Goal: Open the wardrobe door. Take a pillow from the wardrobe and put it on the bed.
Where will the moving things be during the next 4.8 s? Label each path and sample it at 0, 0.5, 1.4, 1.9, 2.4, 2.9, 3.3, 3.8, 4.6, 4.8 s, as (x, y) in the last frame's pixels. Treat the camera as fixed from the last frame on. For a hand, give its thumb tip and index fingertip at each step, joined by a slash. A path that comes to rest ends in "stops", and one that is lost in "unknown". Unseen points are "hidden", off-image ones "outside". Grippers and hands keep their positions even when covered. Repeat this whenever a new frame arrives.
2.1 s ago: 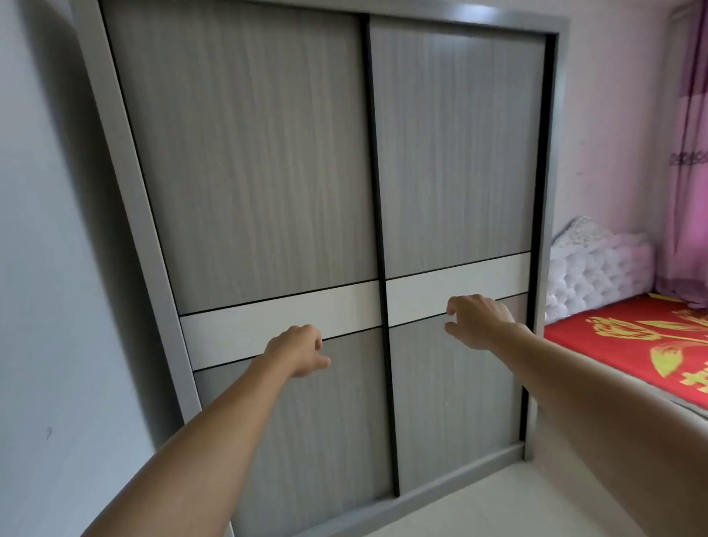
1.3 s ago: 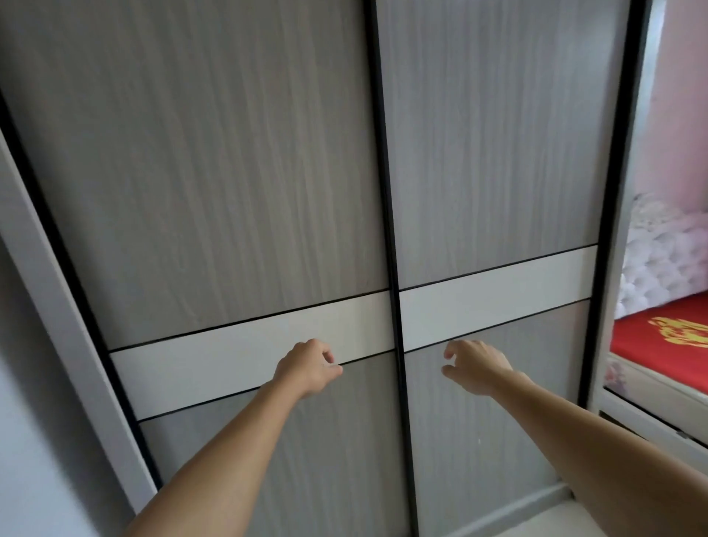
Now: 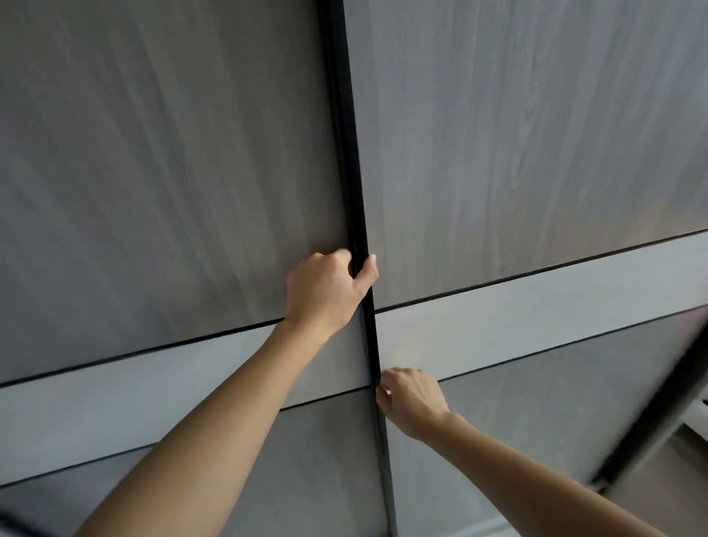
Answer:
gray sliding wardrobe door with white stripe: (531, 260) (433, 260) (276, 258) (264, 270) (260, 311) stops
multicolored patterned pillow: hidden hidden hidden hidden (489, 440) (489, 440) (489, 440) (489, 440) (489, 440) (461, 420)
left hand: (372, 256)/(339, 284) (237, 282)/(203, 320) outside outside (152, 454)/(139, 464) (509, 499)/(491, 500) (557, 477)/(543, 475) (538, 464)/(529, 467) (463, 431)/(443, 408) (463, 430)/(445, 409)
right hand: (381, 383)/(391, 393) (289, 435)/(292, 415) (128, 457)/(134, 452) (126, 444)/(128, 436) (347, 450)/(349, 426) (656, 519)/(655, 506) (672, 476)/(669, 464) (615, 437)/(613, 430) (483, 391)/(479, 364) (481, 380)/(479, 366)

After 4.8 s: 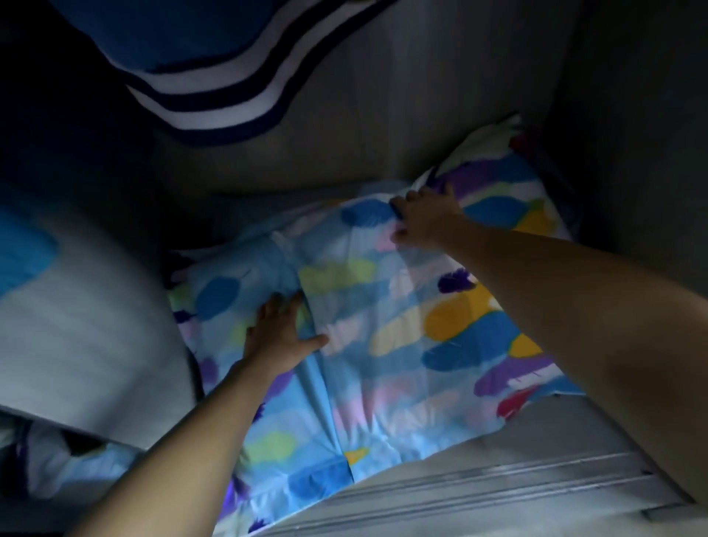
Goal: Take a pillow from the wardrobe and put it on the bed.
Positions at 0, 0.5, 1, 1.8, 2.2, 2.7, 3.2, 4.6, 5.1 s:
multicolored patterned pillow: (365, 321) (380, 343) (377, 339) (436, 446) outside hidden hidden hidden hidden
left hand: (325, 337)/(297, 291) (347, 294)/(321, 249) (303, 296)/(302, 305) (331, 449)/(348, 384) unknown
right hand: (393, 232)/(398, 201) (448, 278)/(453, 279) (440, 272)/(444, 208) (579, 504)/(578, 379) unknown

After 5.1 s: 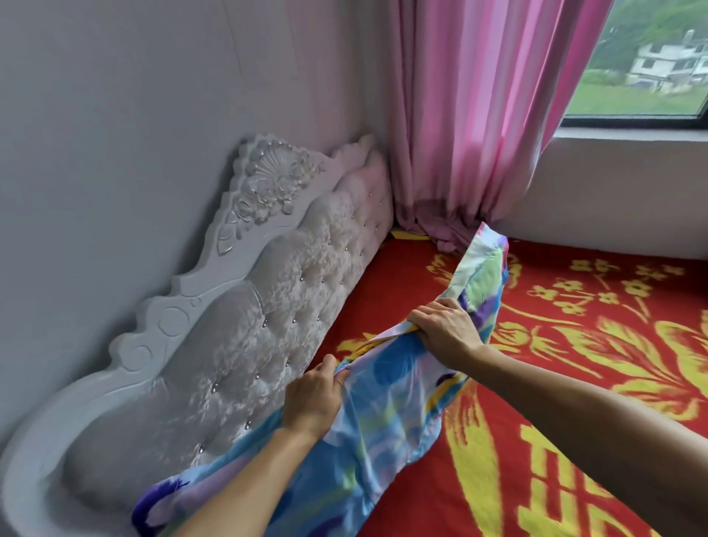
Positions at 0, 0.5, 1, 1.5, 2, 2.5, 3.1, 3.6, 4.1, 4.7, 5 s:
multicolored patterned pillow: (365, 421) (336, 363) (355, 320) (387, 292) (378, 299) (385, 281) (416, 273) stops
left hand: (345, 366)/(332, 373) (311, 321)/(304, 327) (348, 298)/(333, 284) (371, 275)/(368, 270) (366, 274)/(348, 251) (365, 234)/(368, 230) (382, 279)/(377, 265) (376, 309)/(374, 301) (327, 340)/(325, 335) (277, 414)/(274, 405) (280, 500)/(274, 483)
right hand: (419, 328)/(414, 326) (379, 292)/(374, 290) (401, 240)/(395, 239) (419, 228)/(416, 226) (409, 313)/(419, 328) (427, 283)/(429, 291) (429, 276)/(440, 266) (420, 303)/(425, 293) (386, 315)/(393, 308) (357, 357)/(366, 351) (369, 417)/(374, 402)

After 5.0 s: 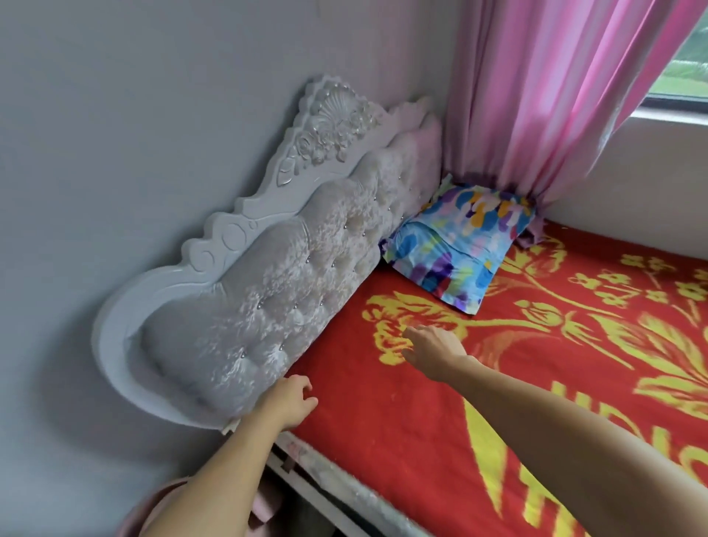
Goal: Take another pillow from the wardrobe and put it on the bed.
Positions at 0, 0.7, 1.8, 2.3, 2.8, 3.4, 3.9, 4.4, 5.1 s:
left hand: (316, 397)/(310, 385) outside unknown
right hand: (403, 345)/(408, 335) outside outside outside outside outside outside unknown

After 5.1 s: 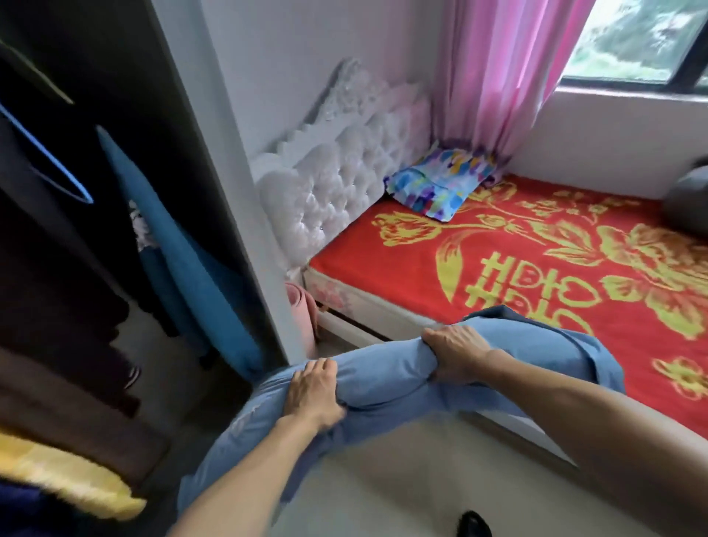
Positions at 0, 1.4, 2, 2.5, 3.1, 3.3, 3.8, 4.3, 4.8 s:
blue pillow with butterfly motif: (387, 387) (418, 202) (384, 204) (389, 249) (395, 247) stops
left hand: (337, 401)/(333, 372) (393, 189)/(391, 181) (388, 198)/(378, 193) (403, 239)/(397, 236) (388, 196)/(384, 193) (397, 194)/(393, 191) (406, 213)/(399, 205) (402, 203)/(395, 197) (381, 213)/(373, 207)
right hand: (428, 377)/(433, 351) (439, 173)/(440, 165) (406, 169)/(400, 166) (425, 224)/(420, 223) (439, 203)/(444, 201) (445, 191)/(453, 195) (445, 193)/(453, 197) (442, 193)/(453, 205) (433, 202)/(442, 195)

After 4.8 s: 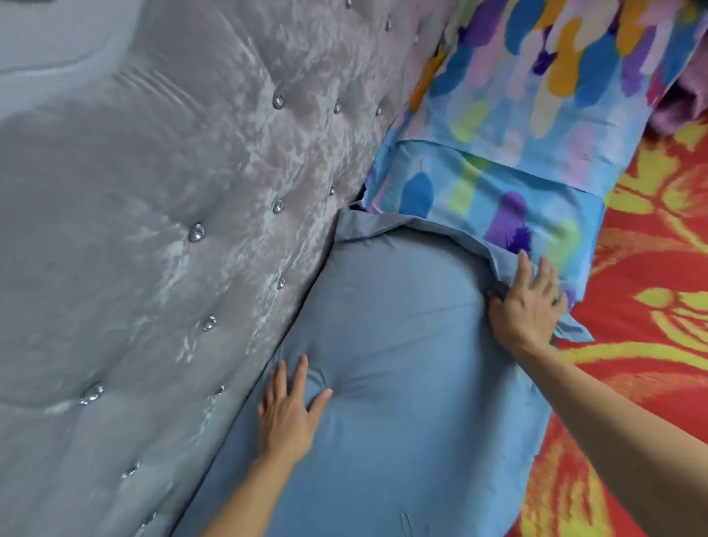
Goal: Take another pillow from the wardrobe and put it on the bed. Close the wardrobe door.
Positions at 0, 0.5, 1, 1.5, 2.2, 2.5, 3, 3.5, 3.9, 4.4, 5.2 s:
left hand: (327, 392)/(300, 356) (330, 385)/(305, 355) (317, 404)/(296, 373) outside/(257, 504) outside outside unknown
right hand: (495, 295)/(526, 262) (428, 204)/(432, 176) (501, 294)/(526, 290) (361, 480)/(373, 435) outside outside unknown

